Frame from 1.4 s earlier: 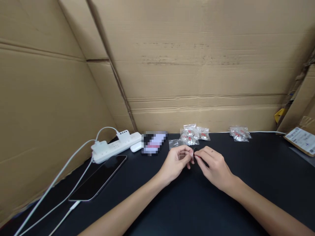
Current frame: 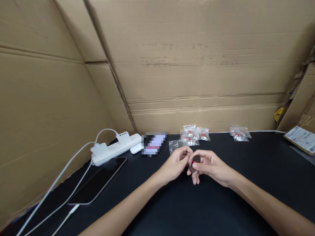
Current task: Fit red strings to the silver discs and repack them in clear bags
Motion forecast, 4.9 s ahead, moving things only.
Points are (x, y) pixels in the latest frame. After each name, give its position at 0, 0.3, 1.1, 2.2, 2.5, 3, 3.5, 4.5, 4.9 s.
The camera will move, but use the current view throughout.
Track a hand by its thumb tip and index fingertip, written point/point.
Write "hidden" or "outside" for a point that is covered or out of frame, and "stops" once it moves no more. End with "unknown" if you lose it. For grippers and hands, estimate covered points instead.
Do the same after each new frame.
silver disc with red center: (184, 157) (184, 157) (182, 163) (182, 149) (180, 149) (180, 148) (180, 151) (176, 149) (182, 157)
silver disc with red center: (195, 163) (196, 163) (207, 154) (208, 154) (208, 153) (208, 152) (209, 153) (207, 154) hidden
left hand: (198, 154)/(193, 158) (198, 154)/(194, 158) (188, 167)/(187, 159) (185, 143)/(190, 137) (184, 143)/(192, 142) (183, 141)/(194, 142) (186, 143)/(192, 143) (184, 145)/(188, 145) (181, 144)/(191, 146)
right hand: (194, 165)/(191, 163) (197, 163)/(192, 164) (203, 146)/(200, 146) (201, 153)/(195, 150) (200, 151)/(195, 148) (201, 148)/(196, 150) (201, 147)/(196, 148) (200, 148)/(196, 150) (202, 146)/(202, 138)

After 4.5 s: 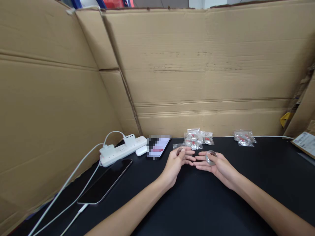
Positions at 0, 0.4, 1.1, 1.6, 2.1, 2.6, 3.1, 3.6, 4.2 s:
silver disc with red center: (180, 152) (186, 160) (189, 162) (192, 163) (190, 165) (193, 165) (193, 167) (193, 169) (193, 166)
silver disc with red center: (211, 158) hidden hidden (194, 163) (193, 165) (195, 166) (195, 167) (194, 169) (195, 166)
left hand: (188, 148)/(191, 148) (185, 147)/(194, 150) (195, 154)/(201, 156) (192, 147)/(193, 160) (192, 147)/(203, 158) (197, 151)/(201, 158) (196, 153)/(197, 149) (196, 154)/(193, 145) (194, 154)/(197, 155)
right hand: (204, 152)/(200, 154) (206, 150)/(206, 141) (180, 184)/(188, 151) (192, 169)/(189, 159) (194, 167)/(191, 163) (194, 168)/(190, 168) (193, 171)/(189, 168) (193, 174)/(193, 175) (194, 170)/(193, 174)

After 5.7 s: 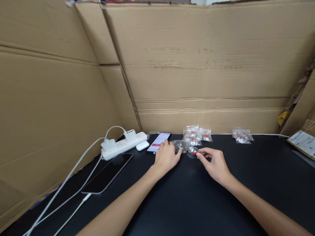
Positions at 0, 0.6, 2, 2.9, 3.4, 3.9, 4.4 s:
silver disc with red center: (192, 152) (199, 145) (192, 156) (197, 157) stops
silver disc with red center: (193, 151) (199, 143) (193, 155) (197, 156) stops
clear zip bag: (180, 146) (189, 141) (195, 156) stops
left hand: (180, 147)/(173, 147) (190, 148)/(188, 150) (201, 158)/(201, 151) (165, 133)/(168, 131) (163, 135)/(167, 133) (153, 145)/(161, 144) (145, 144)/(151, 148)
right hand: (198, 153)/(195, 154) (203, 147)/(200, 147) (198, 155)/(195, 160) (201, 150)/(203, 153) stops

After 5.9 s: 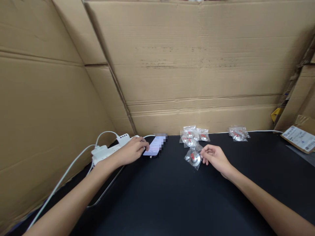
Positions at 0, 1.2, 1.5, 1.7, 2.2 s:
silver disc with red center: (195, 159) (199, 170) stops
silver disc with red center: (195, 158) (199, 169) stops
clear zip bag: (194, 157) (199, 166) stops
left hand: (144, 148)/(148, 152) (202, 157)/(200, 154) (203, 158)/(201, 157) (202, 158)/(201, 155) (197, 156)/(195, 163)
right hand: (200, 152)/(202, 155) (205, 144)/(202, 150) (200, 153)/(202, 157) (200, 153)/(203, 156) (198, 158)/(200, 161)

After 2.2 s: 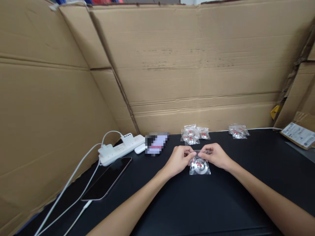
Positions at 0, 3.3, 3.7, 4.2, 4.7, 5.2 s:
silver disc with red center: (200, 167) (197, 159) (196, 156) (211, 141) (246, 129) (246, 130)
silver disc with red center: (200, 166) (197, 159) (196, 156) (211, 140) (246, 128) (246, 130)
clear zip bag: (200, 163) (196, 159) (196, 154) (212, 139) (246, 126) (241, 128)
left hand: (197, 153)/(195, 159) (192, 148)/(191, 151) (193, 146)/(193, 151) (191, 142)/(194, 147) (194, 145)/(195, 152) (193, 143)/(194, 150)
right hand: (198, 155)/(200, 157) (183, 149)/(189, 155) (208, 135)/(214, 144) (213, 135)/(213, 136) (244, 124)/(251, 121) (242, 129)/(245, 122)

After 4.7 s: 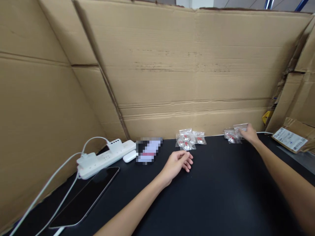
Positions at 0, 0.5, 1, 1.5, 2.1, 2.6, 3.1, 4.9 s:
clear bag containing silver discs: (200, 138) (200, 138) (199, 139) (194, 156) (190, 151) (192, 152) (194, 155) (189, 155)
left hand: (192, 152)/(193, 159) (190, 150)/(191, 157) (190, 152)/(190, 155) (194, 154)/(197, 150) (191, 154)/(187, 150) (189, 152)/(187, 150) (193, 154)/(192, 154) unknown
right hand: (239, 129)/(245, 125) (237, 134)/(240, 127) (199, 145)/(197, 139) (194, 161)/(188, 154) (198, 150)/(200, 151) (197, 152)/(196, 151) (196, 154)/(196, 154) (189, 159)/(188, 160)

